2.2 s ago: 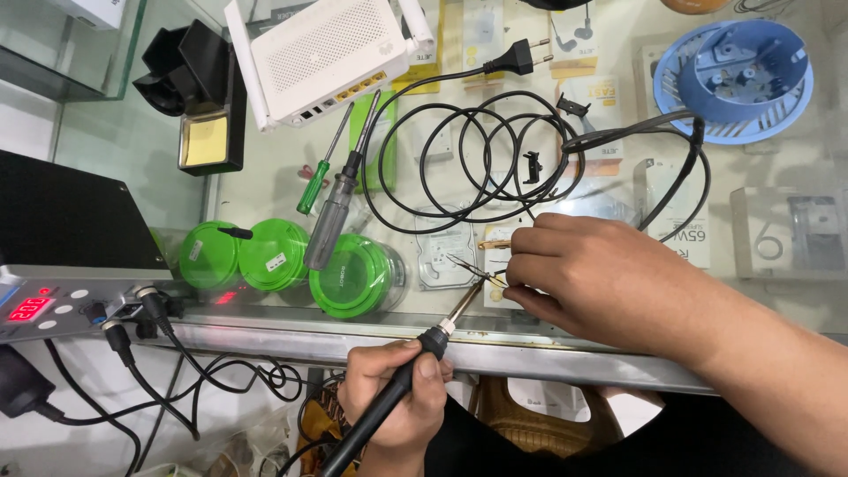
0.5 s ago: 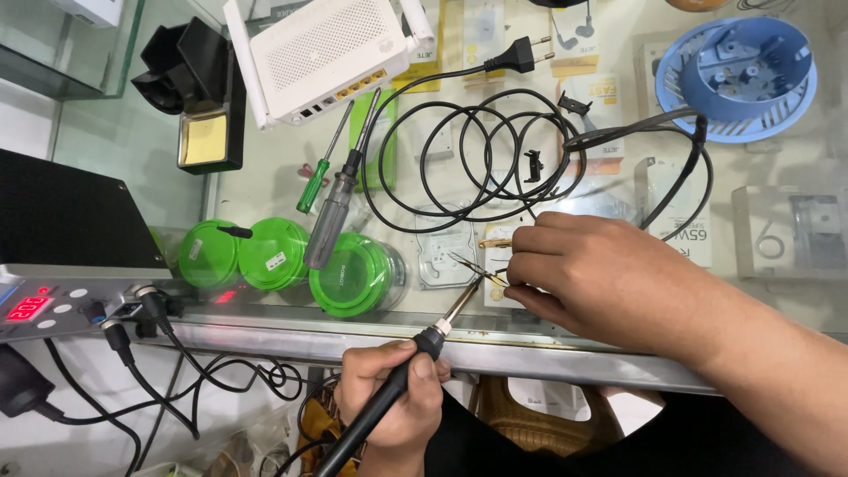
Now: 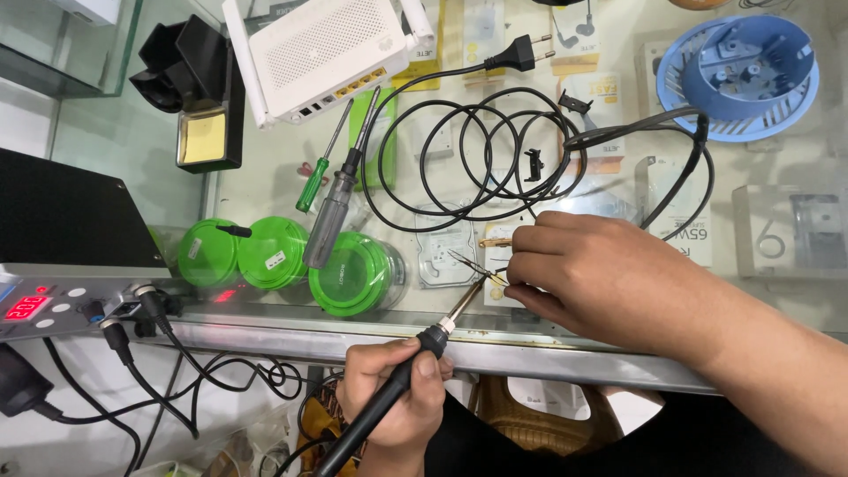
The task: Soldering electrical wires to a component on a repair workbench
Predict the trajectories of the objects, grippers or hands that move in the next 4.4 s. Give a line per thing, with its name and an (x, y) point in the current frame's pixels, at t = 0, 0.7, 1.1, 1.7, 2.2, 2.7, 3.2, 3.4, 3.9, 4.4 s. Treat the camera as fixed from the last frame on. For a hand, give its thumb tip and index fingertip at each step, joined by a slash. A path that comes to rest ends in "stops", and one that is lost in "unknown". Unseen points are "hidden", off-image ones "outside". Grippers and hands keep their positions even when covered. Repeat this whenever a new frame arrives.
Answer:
black soldering iron: (399, 379) (393, 380) (386, 382) (398, 379) (389, 379) (400, 374) (392, 377) (389, 379) (383, 365) (384, 366)
left hand: (426, 356)/(409, 349) (417, 355)/(402, 354) (411, 360)/(398, 357) (427, 354)/(409, 350) (415, 357)/(399, 350) (429, 348)/(412, 340) (418, 352)/(402, 348) (415, 354)/(400, 349) (408, 340)/(397, 337) (413, 342)/(401, 339)

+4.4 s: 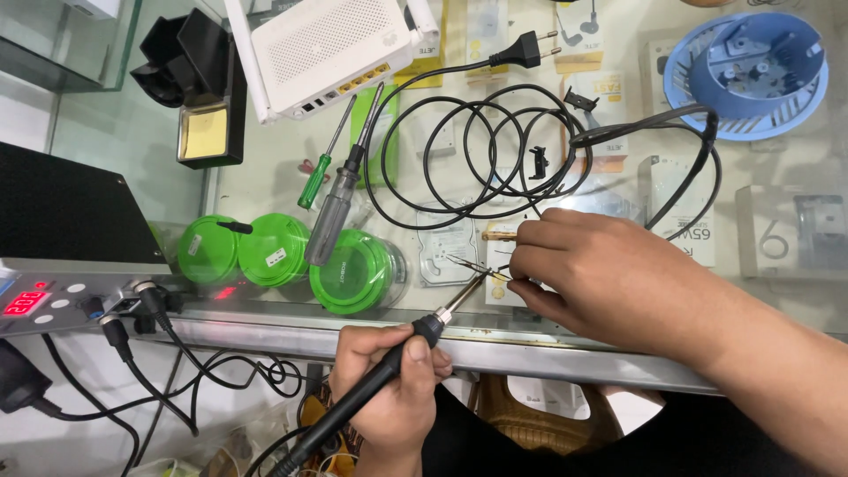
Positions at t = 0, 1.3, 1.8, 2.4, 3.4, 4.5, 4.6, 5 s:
black soldering iron: (387, 364) (390, 365) (382, 362) (385, 365) (380, 362) (397, 370) (397, 369) (323, 346)
left hand: (416, 340)/(404, 337) (420, 340)/(406, 335) (409, 339)/(398, 336) (413, 342)/(400, 339) (408, 336)/(398, 333) (425, 347)/(408, 339) (427, 346)/(410, 337) (340, 320)/(347, 316)
right hand: (511, 286)/(536, 283) (513, 283)/(534, 283) (514, 284)/(536, 285) (514, 282)/(536, 284) (513, 283)/(534, 283) (543, 260)/(548, 257) (542, 264)/(544, 262) (557, 252)/(546, 241)

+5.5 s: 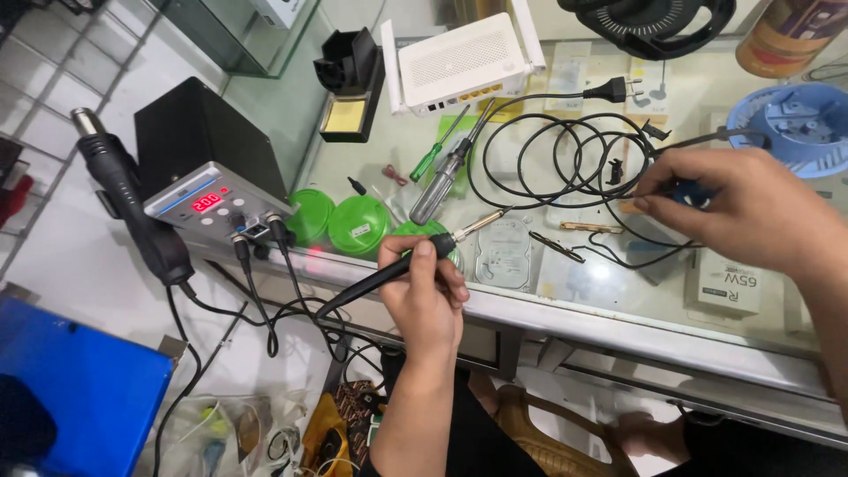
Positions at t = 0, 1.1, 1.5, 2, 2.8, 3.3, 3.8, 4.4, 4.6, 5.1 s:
black soldering iron: (404, 265) (454, 281) (462, 283) stops
blue solder wire spool: (689, 193) (651, 217) hidden hidden hidden hidden hidden hidden hidden hidden
left hand: (423, 244)/(423, 248) (470, 263)/(466, 271) (481, 265)/(475, 273) stops
right hand: (642, 205)/(642, 202) (621, 228)/(621, 226) (603, 228)/(599, 227) stops

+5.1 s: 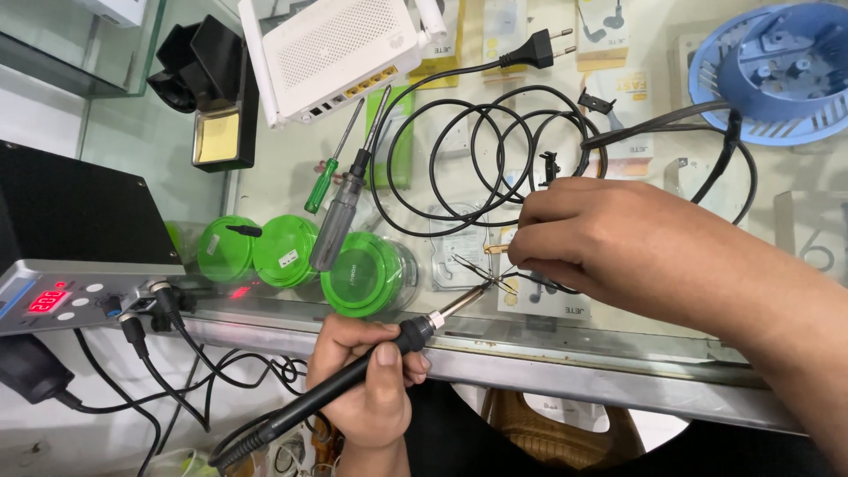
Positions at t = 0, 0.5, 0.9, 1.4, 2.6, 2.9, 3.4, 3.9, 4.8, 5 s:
black soldering iron: (370, 360) (371, 360) (371, 359) (371, 360) (374, 360) (359, 368) (318, 351) (321, 352) (322, 359) (321, 378)
brass contact strip with wire: (485, 274) (485, 274) (485, 274) (485, 274) (485, 274) (485, 274) (485, 274) (485, 274) (469, 289) (462, 286)
blue solder wire spool: hidden hidden hidden hidden hidden hidden (680, 280) (722, 302) stops
left hand: (385, 344)/(386, 339) (386, 342)/(385, 340) (386, 343)/(388, 339) (388, 343)/(387, 339) (391, 341)/(391, 338) (373, 350)/(378, 341) (328, 331)/(342, 324) (333, 332)/(346, 325) (339, 338)/(348, 327) (337, 361)/(345, 345)
right hand: (526, 264)/(527, 264) (523, 265)/(523, 263) (521, 266)/(527, 264) (521, 263)/(540, 270) (517, 272)/(522, 267) (522, 265)/(529, 261) (626, 288)/(623, 283) (647, 345)/(638, 321) (499, 310)/(508, 301) (497, 315)/(505, 307)

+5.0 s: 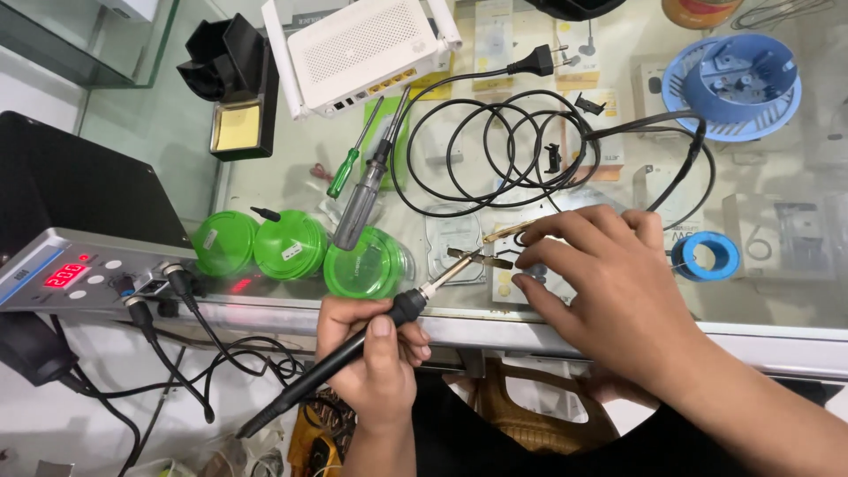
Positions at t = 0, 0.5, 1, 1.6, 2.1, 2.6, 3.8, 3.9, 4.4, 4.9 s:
black soldering iron: (363, 337) (361, 331) (361, 329) (362, 332) (363, 332) (396, 352) (411, 353) stops
brass contact strip with wire: (482, 258) (479, 247) (476, 243) (479, 230) (483, 234) (481, 244) stops
left hand: (380, 318)/(381, 309) (374, 311)/(379, 305) (376, 310)/(378, 304) (379, 312)/(382, 306) (379, 314)/(383, 308) (411, 329)/(409, 317) (429, 331)/(422, 321) stops
right hand: (520, 277)/(527, 270) (508, 260)/(530, 255) (505, 270)/(526, 234) (494, 248)/(524, 253) (502, 247)/(520, 250) (512, 261)/(521, 261) stops

